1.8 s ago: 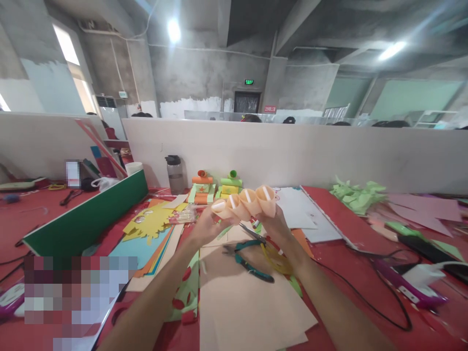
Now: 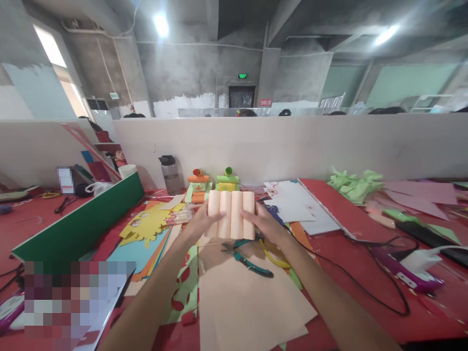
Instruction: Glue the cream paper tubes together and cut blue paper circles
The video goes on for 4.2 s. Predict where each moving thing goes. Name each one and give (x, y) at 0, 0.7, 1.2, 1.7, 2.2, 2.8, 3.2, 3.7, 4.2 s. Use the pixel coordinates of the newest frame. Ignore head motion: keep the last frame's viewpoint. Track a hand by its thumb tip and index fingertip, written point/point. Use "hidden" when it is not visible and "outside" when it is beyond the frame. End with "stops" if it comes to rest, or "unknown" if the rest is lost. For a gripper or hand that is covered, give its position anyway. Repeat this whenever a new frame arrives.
row of joined cream paper tubes: (231, 214) (228, 214) (236, 209) (233, 244) (208, 208) (202, 209) (221, 219) (230, 212) (233, 207)
left hand: (226, 212)/(224, 200) (225, 211)/(223, 202) (204, 192)/(213, 195) (225, 223)/(224, 209) (202, 197)/(204, 198) (192, 196)/(190, 199) (210, 203)/(211, 202) (213, 210)/(213, 206) (212, 237)/(209, 232)
right hand: (241, 212)/(239, 202) (241, 209)/(239, 201) (250, 202)/(246, 199) (240, 221)/(234, 218) (248, 202)/(247, 210) (244, 226)/(241, 223) (240, 209)/(238, 200) (245, 206)/(247, 196) (249, 201)/(249, 193)

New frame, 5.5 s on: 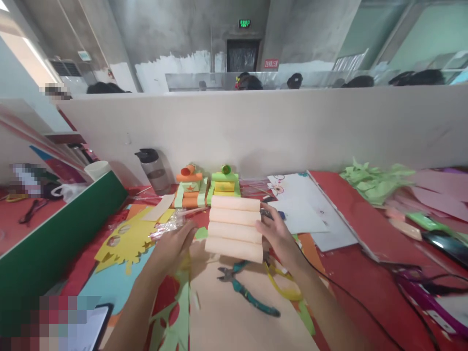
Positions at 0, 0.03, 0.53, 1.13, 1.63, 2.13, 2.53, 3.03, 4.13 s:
row of joined cream paper tubes: (235, 228) (234, 229) (242, 238) (240, 245) (219, 241) (209, 236) stops
left hand: (193, 232)/(197, 232) (193, 232)/(196, 231) (201, 251)/(205, 248) (186, 259)/(193, 258) (179, 249)/(188, 245) (111, 283)/(121, 274) (121, 310)/(136, 293) (119, 317)/(140, 291) (119, 309)/(131, 299)
right hand: (256, 220)/(258, 204) (255, 221)/(257, 205) (260, 219)/(264, 207) (257, 222)/(258, 211) (232, 217)/(233, 206) (219, 233)/(214, 227) (204, 263)/(201, 269) (160, 288)/(165, 298) (149, 295)/(146, 295)

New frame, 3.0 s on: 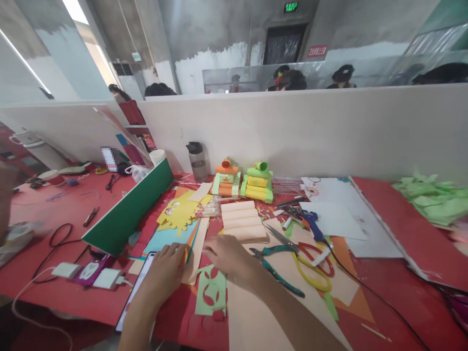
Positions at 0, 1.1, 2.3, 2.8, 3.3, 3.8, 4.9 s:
left hand: (177, 262)/(189, 250) (177, 257)/(183, 253) (175, 264)/(186, 255) (180, 256)/(183, 253) (179, 254)/(180, 260) (179, 253)/(179, 259) (170, 257)/(178, 254)
right hand: (207, 250)/(210, 258) (196, 253)/(193, 254) (197, 252)/(194, 254) (195, 249)/(194, 251) (187, 255)/(186, 256) (187, 251)/(188, 253) (186, 251)/(186, 253)

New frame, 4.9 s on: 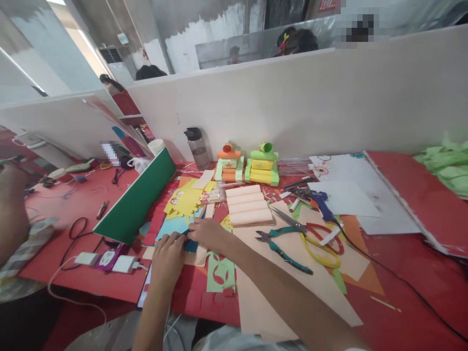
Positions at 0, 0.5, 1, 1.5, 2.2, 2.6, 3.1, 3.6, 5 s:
bright blue paper sheet: (190, 245) (195, 237) (197, 239) (192, 244) (271, 239) (280, 230) (282, 212) (276, 217) (193, 212)
left hand: (179, 244)/(186, 241) (180, 242)/(189, 238) (180, 241)/(188, 238) (179, 243)/(189, 239) (219, 230)/(225, 214) (255, 217)/(251, 209) (256, 205)/(249, 194) (248, 207)/(246, 201) (209, 201)/(209, 191)
right hand: (193, 237)/(194, 239) (205, 236)/(208, 241) (214, 238)/(214, 246) (223, 224)/(221, 232) (304, 180)/(301, 180) (327, 183)/(326, 196) (319, 191)/(316, 197) (317, 189)/(320, 205) (328, 187)/(317, 188)

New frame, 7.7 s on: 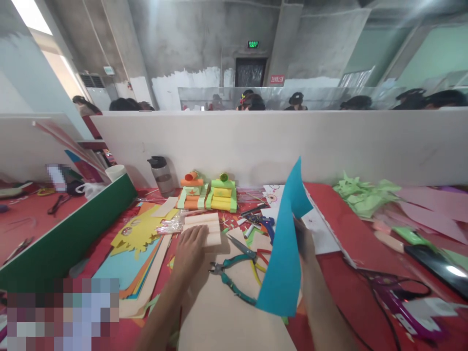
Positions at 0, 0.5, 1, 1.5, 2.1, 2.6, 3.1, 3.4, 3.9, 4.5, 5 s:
row of joined cream paper tubes: (203, 231) (188, 218) (189, 224) (190, 223) (190, 222) (191, 224) (186, 228) (180, 231) (185, 227) (195, 221) (191, 231)
bright blue paper sheet: (284, 247) (284, 246) (278, 244) (274, 264) (259, 264) (257, 269) (251, 269) (241, 270) (241, 269) (254, 263) (248, 275)
left hand: (197, 245)/(208, 229) (183, 227)/(174, 215) (186, 227)/(176, 226) (192, 230)/(184, 219) (189, 227)/(180, 219) (193, 224)/(188, 220) (184, 229)/(179, 217) (172, 229)/(170, 222) (186, 230)/(183, 215) (187, 232)/(190, 224) (187, 235)/(185, 223)
right hand: (289, 213)/(283, 210) (288, 213)/(286, 212) (288, 215)/(286, 209) (280, 213)/(274, 206) (265, 218)/(262, 211) (260, 221)/(256, 211) (257, 223)/(253, 212) (250, 224)/(247, 216) (253, 226)/(250, 217) (266, 218)/(260, 209) (252, 224)/(257, 205)

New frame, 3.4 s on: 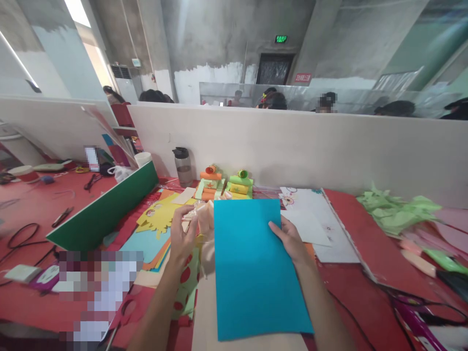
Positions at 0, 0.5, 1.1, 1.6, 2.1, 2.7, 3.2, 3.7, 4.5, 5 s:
row of joined cream paper tubes: (202, 218) (205, 216) (214, 211) (209, 220) (197, 206) (201, 209) stops
bright blue paper sheet: (256, 263) (255, 262) (268, 259) (261, 269) (257, 285) (228, 286) (224, 294) (225, 285) (228, 279) (228, 279)
left hand: (196, 216)/(193, 209) (207, 218)/(204, 205) (207, 220)/(209, 213) (205, 223)/(203, 212) (188, 214)/(177, 205) (199, 217)/(192, 207) (196, 218)/(199, 209) stops
right hand: (269, 221)/(266, 213) (272, 223)/(269, 215) (286, 218)/(279, 208) (271, 221)/(276, 204) (264, 234)/(256, 225) (238, 237)/(238, 220) (227, 235)/(221, 220) (218, 231)/(219, 232) (264, 203)/(260, 205) (276, 212)/(275, 205)

